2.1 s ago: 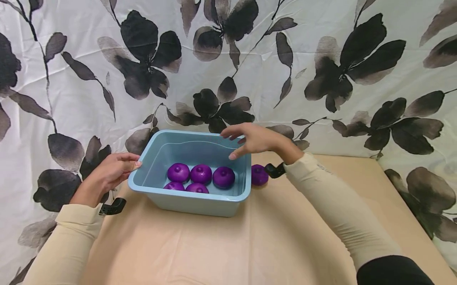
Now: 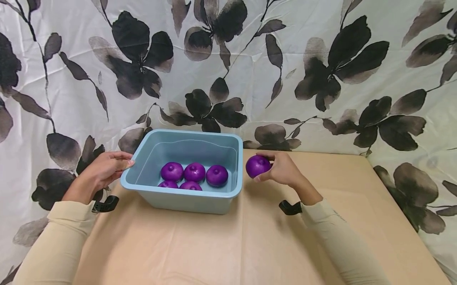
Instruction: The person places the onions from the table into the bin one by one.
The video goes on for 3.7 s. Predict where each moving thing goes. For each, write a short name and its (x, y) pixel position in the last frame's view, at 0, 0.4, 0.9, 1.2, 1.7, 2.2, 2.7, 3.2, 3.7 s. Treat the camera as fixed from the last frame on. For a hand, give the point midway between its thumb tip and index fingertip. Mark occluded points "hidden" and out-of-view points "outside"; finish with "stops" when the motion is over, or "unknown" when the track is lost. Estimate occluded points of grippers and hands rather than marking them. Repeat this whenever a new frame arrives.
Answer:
purple onion: (258, 166) (264, 167) (245, 171) (227, 172) (214, 172) (205, 168) (205, 177) (204, 184) hidden
right hand: (261, 167) (265, 168) (246, 171) (230, 172) (218, 172) (208, 171) (208, 182) (208, 189) unknown

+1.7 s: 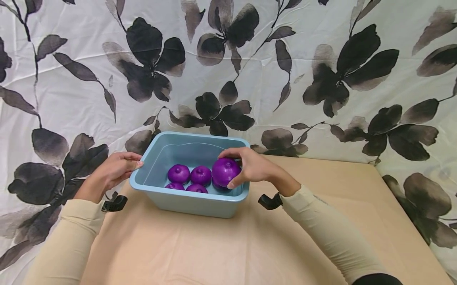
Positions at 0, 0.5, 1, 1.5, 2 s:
purple onion: (226, 173) (217, 169) (216, 177) (214, 184) hidden
right hand: (228, 172) (218, 172) (218, 182) (217, 189) unknown

